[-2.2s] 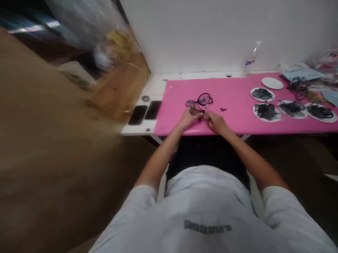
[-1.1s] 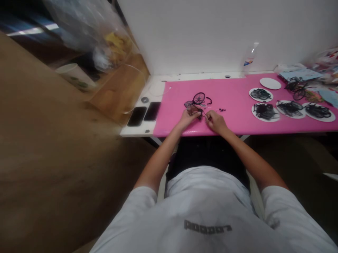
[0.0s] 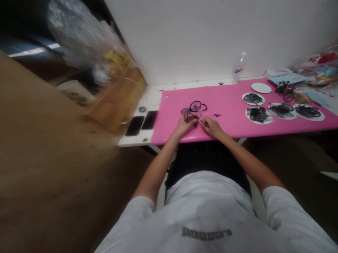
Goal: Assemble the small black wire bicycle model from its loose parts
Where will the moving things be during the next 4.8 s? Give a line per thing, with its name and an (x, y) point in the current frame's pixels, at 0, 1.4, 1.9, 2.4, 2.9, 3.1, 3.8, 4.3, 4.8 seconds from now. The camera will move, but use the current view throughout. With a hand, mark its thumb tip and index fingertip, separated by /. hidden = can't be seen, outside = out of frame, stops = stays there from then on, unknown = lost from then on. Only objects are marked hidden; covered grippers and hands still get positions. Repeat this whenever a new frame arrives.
small screwdriver: (202, 123) hidden hidden hidden (222, 112) stops
small black bicycle part: (216, 115) (216, 115) (216, 115) (215, 114) (201, 120) (199, 120) (200, 121) hidden hidden
right hand: (201, 124)/(203, 125) (217, 116)/(217, 116) (220, 114)/(217, 112) (216, 113)/(213, 113) (202, 121)/(201, 122) (202, 122)/(199, 124) (203, 121)/(199, 124) (205, 119)/(202, 115) (204, 122)/(201, 118)

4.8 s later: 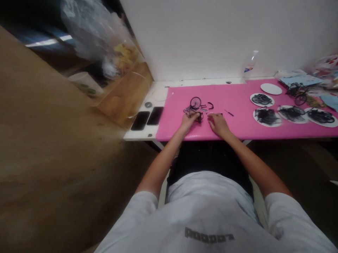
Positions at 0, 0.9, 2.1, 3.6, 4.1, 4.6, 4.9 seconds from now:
black wire bicycle model: (194, 110) (192, 110) (179, 110) (184, 110) stops
left hand: (201, 113)/(199, 113) (198, 112)/(196, 112) (185, 107)/(184, 112) (190, 108)/(189, 111) (191, 109)/(190, 110) stops
right hand: (209, 121)/(207, 117) (216, 117)/(212, 113) (220, 116)/(217, 116) (207, 112)/(203, 111) (207, 111)/(206, 112) stops

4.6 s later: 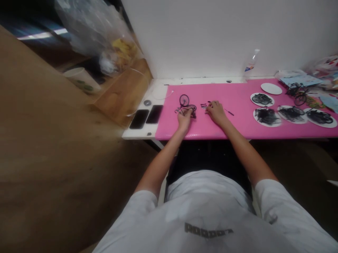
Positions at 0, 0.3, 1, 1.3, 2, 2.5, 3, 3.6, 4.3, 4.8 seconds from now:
black wire bicycle model: (185, 108) (186, 108) (190, 107) (197, 105) (201, 106) stops
left hand: (192, 108)/(191, 108) (193, 108)/(192, 109) (196, 109)/(196, 109) (203, 109)/(202, 108) (209, 111)/(208, 111) stops
right hand: (207, 111)/(206, 112) (206, 111)/(206, 111) (211, 104)/(210, 105) (211, 106)/(210, 107) (209, 111)/(209, 110) stops

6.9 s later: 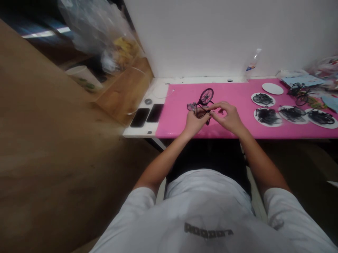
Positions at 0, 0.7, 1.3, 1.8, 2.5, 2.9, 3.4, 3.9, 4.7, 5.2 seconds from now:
small screwdriver: hidden (230, 111) (222, 100) (213, 109) stops
right hand: (211, 112)/(209, 111) (231, 112)/(232, 112) (223, 101)/(222, 101) (212, 112)/(211, 110) (212, 112)/(209, 111) (211, 112)/(211, 109) (211, 111)/(214, 110) (210, 109)/(214, 112) (211, 109)/(214, 114) (209, 111)/(211, 112)

